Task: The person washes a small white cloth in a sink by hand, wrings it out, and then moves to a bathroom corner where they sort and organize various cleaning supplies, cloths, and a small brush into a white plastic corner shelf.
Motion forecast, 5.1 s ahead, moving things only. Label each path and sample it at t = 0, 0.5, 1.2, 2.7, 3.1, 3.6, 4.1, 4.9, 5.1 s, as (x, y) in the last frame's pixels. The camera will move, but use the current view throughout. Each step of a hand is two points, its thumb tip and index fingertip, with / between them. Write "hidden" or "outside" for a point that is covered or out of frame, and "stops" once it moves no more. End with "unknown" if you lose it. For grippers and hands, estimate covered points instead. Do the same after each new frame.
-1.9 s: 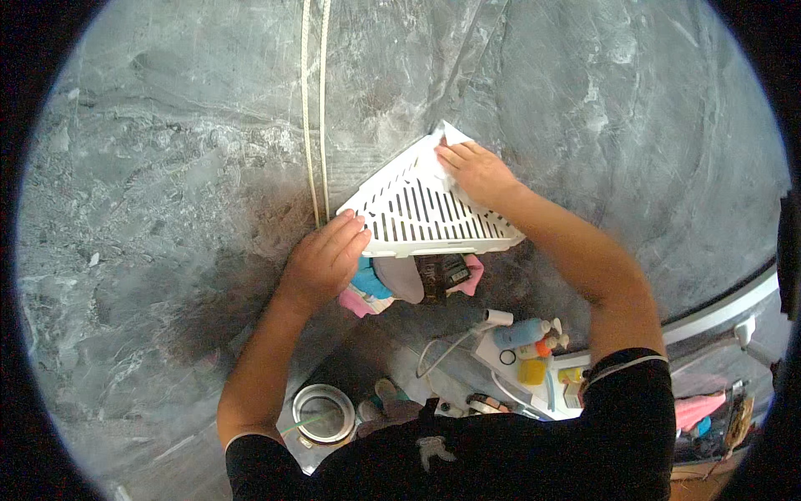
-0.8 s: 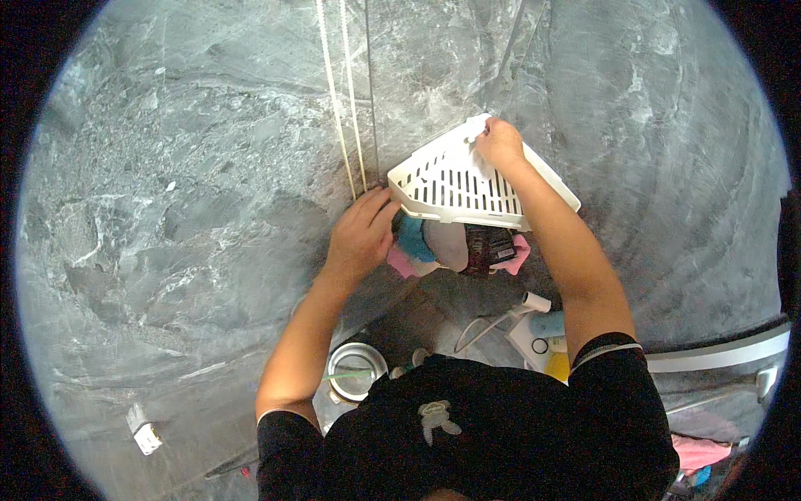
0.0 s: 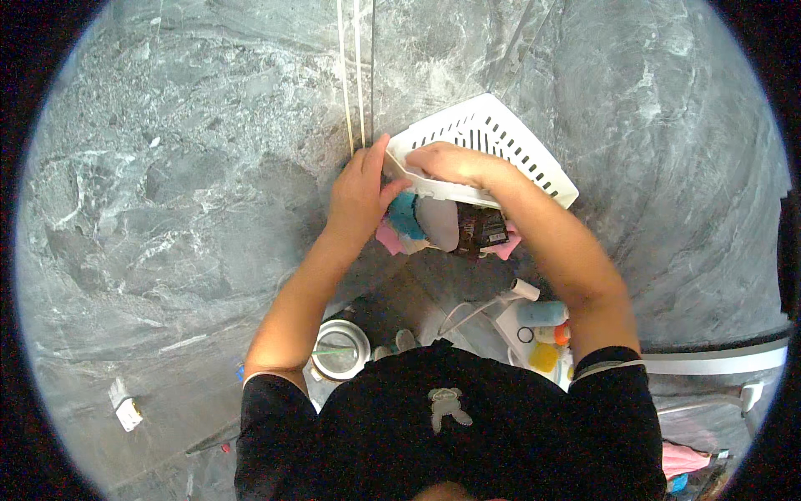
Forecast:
white cleaning wipe: (412, 167) (420, 157) (469, 129) (482, 133) (478, 132) (498, 126) (544, 185) (489, 184) (468, 162)
left hand: (404, 182)/(386, 138) (403, 182)/(399, 158) (399, 179)/(397, 165) (398, 174)/(398, 162) (396, 173)/(395, 162) (400, 175)/(401, 163) stops
right hand: (411, 170)/(415, 175) (436, 159)/(436, 154) (482, 127)/(486, 127) (486, 139)/(484, 135) (492, 141)/(493, 138) (507, 124)/(502, 120) (567, 199)/(566, 197) (479, 190)/(481, 189) (467, 167)/(457, 157)

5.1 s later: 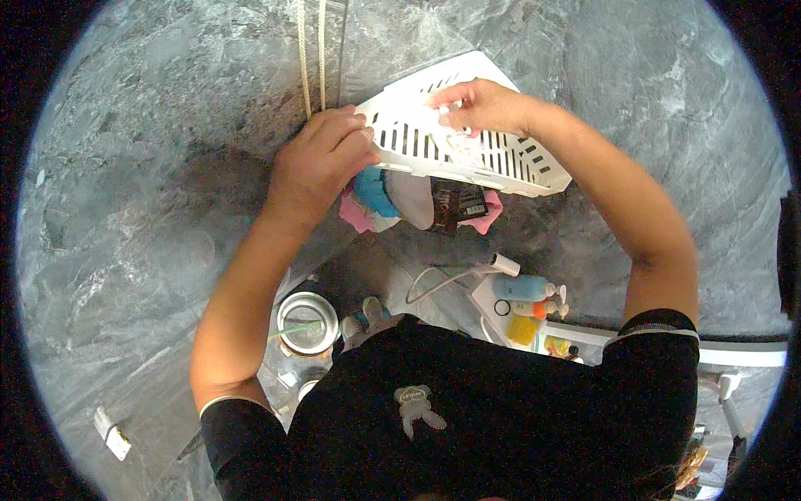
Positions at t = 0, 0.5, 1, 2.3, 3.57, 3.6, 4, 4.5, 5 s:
white cleaning wipe: (448, 130) (412, 144) (378, 141) (483, 129) (487, 297) (477, 313) (501, 388) hidden hidden
blue long-handled brush: hidden hidden hidden hidden hidden hidden (530, 349) (534, 347) (573, 316)
left hand: (367, 155)/(369, 139) (363, 160)/(364, 142) (366, 159)/(367, 138) (361, 156)/(364, 133) (352, 150)/(353, 124) (354, 149)/(356, 123) (358, 149)/(359, 121) (359, 155)/(357, 129) (370, 152)/(365, 126)
right hand: (448, 136)/(434, 123) (446, 146)/(419, 136) (392, 152)/(375, 142) (507, 145)/(505, 137) (520, 316)/(508, 293) (512, 325)/(501, 305) (512, 372)/(520, 368) (532, 371)/(534, 375) (578, 340)/(585, 335)

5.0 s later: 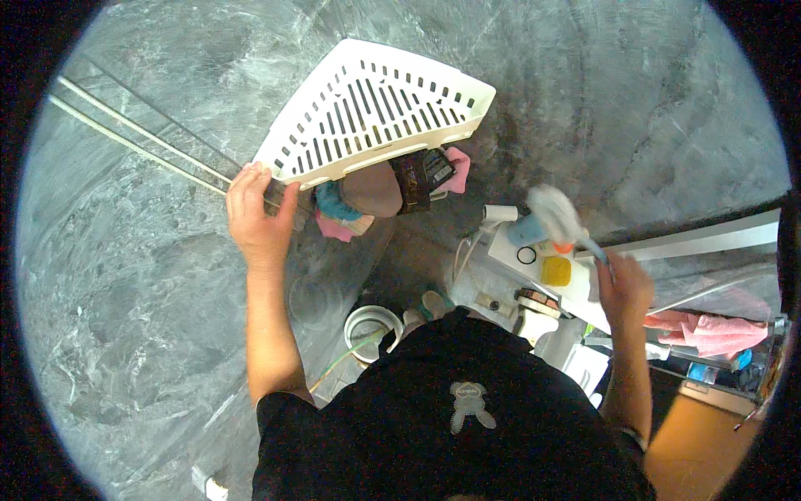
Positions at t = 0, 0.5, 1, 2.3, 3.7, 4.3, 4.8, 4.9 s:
white cleaning wipe: hidden hidden hidden (486, 295) (443, 249) (431, 250) (462, 286) (467, 286)
blue long-handled brush: (586, 240) (430, 97) (466, 99) stops
yellow square container: (556, 271) (556, 271) (556, 271) (453, 241) (398, 252) (389, 235) (346, 73) (350, 71)
left hand: (291, 185)/(268, 172) (294, 190)/(270, 178) (279, 189)/(260, 171) (465, 280)/(447, 219) (420, 277)/(387, 237) (400, 255)/(373, 218) (357, 98)/(325, 60) (352, 104)/(327, 64)
right hand: (600, 266)/(607, 257) (501, 125)/(513, 123) (555, 312)/(581, 295) (492, 222)/(442, 235) (442, 239)/(433, 224) (447, 270)/(433, 260) (471, 285)/(464, 276) (474, 287)/(467, 277)

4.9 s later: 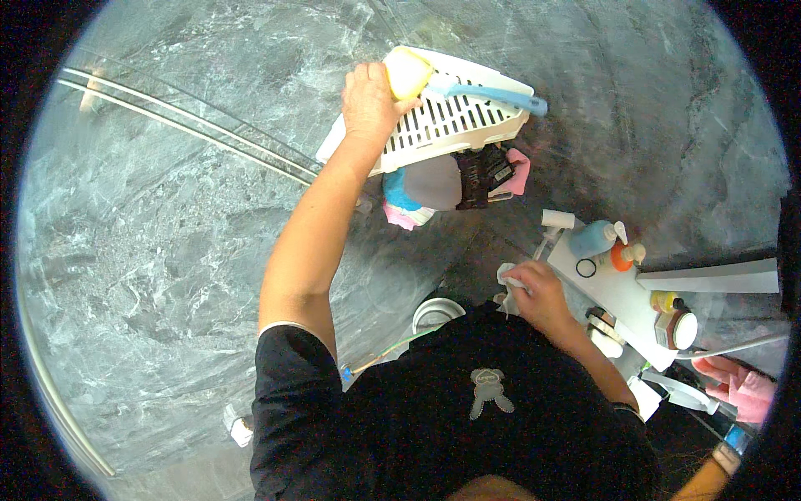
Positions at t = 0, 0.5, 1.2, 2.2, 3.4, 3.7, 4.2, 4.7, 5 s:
white cleaning wipe: (508, 284) (531, 276) (512, 263) (489, 218) (469, 273) (463, 288) (449, 240) (446, 212) (453, 240)
grey bath mitt with beige cuff: (432, 183) (432, 183) (435, 182) (411, 259) (383, 252) (346, 148) (368, 144) (353, 126) (356, 185)
blue bath mitt: (396, 190) (396, 190) (396, 190) (416, 185) (369, 195) (366, 81) (340, 79) (313, 78) (366, 141)
left hand: (412, 103)/(386, 67) (416, 95)/(402, 77) (425, 203)/(431, 186) (395, 273)/(393, 261) (326, 222)/(322, 212) (286, 141)/(295, 135) (297, 166)/(305, 151) (307, 136)/(293, 124) (325, 179)/(332, 162)
right hand: (515, 287)/(509, 276) (523, 267)/(526, 255) (508, 235)/(507, 221) (438, 206)/(430, 187) (443, 291)/(433, 277) (454, 269)/(449, 266) (444, 229)/(446, 186) (431, 193)/(434, 145) (445, 223)/(442, 192)

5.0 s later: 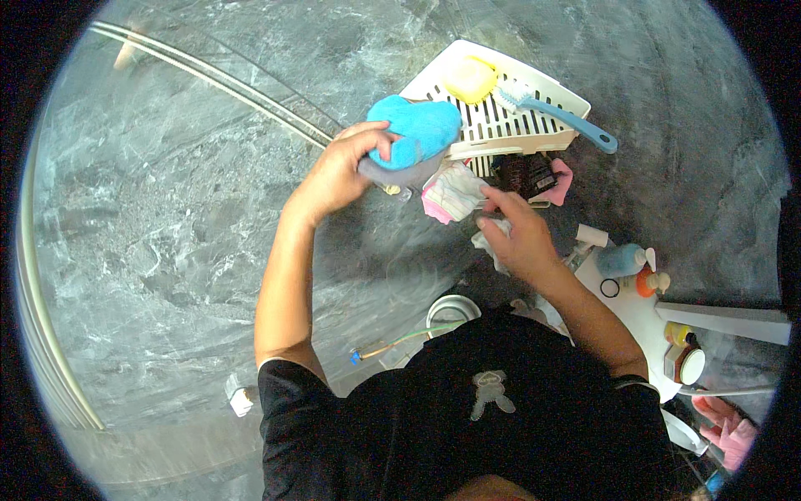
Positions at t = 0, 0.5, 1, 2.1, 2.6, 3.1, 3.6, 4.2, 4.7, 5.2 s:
white cleaning wipe: (492, 240) (480, 265) (494, 268) (521, 264) hidden hidden hidden (532, 247) (557, 216) (521, 232)
grey bath mitt with beige cuff: (403, 172) (431, 165) (413, 122) (498, 150) (479, 148) (469, 139) (406, 141) (468, 140) stops
blue bath mitt: (416, 129) (432, 123) (390, 112) (483, 98) (487, 97) (485, 90) (447, 95) (451, 112) stops
pink and white bath mitt: (453, 192) (453, 192) (453, 192) (456, 188) (446, 227) (405, 240) (354, 204) (405, 115) (394, 119) (394, 119)
black sachet: (538, 177) (538, 177) (538, 177) (538, 177) (538, 177) (538, 177) (538, 177) (538, 177) (538, 177) (517, 179)
left hand: (373, 162)/(384, 146) (408, 166)/(417, 136) (386, 149)/(373, 127) (458, 224)/(463, 199) (434, 242)/(425, 220) (395, 262)/(380, 246) (348, 237)/(322, 220) (385, 159)/(370, 126) (497, 236)/(499, 216) (494, 209)/(498, 185)
right hand: (486, 223)/(487, 192) (477, 255)/(476, 236) (490, 263)/(489, 249) (515, 252)/(519, 244) (528, 147)/(515, 118) (497, 138)/(486, 113) (432, 146)/(424, 123) (527, 243)/(531, 226) (554, 186)/(564, 169) (529, 202)/(531, 200)

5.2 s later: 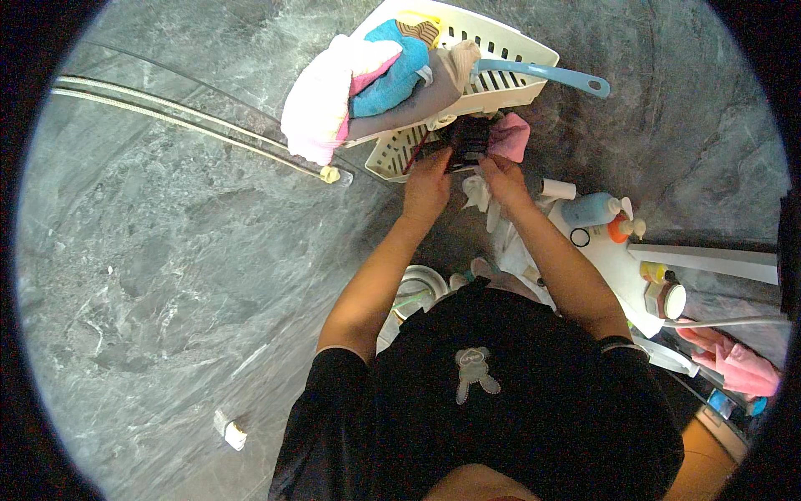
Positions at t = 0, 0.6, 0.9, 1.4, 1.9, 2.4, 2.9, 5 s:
white cleaning wipe: (478, 195) (506, 181) (511, 183) (531, 192) (425, 2) (505, 129) (499, 154) (495, 146)
pink bath mitt with orange cuff: (508, 137) (501, 137) (486, 139) (483, 185) (349, 4) (344, 103) stops
black sachet: (467, 140) (442, 146) (416, 172) (397, 225) (394, 239) (382, 252) (388, 249) (379, 274)
left hand: (446, 176)/(446, 150) (414, 170)/(414, 149) (390, 195)/(388, 179) (376, 243)/(374, 229) (379, 261)/(377, 249) (371, 273)/(367, 261) (375, 267)/(372, 254) (368, 291)/(365, 278)
right hand: (483, 162)/(483, 160) (512, 147)/(519, 145) (495, 147)/(503, 132) (502, 156)/(506, 146) outside (466, 88)/(456, 77) (491, 126)/(505, 116) (475, 129)/(475, 116)

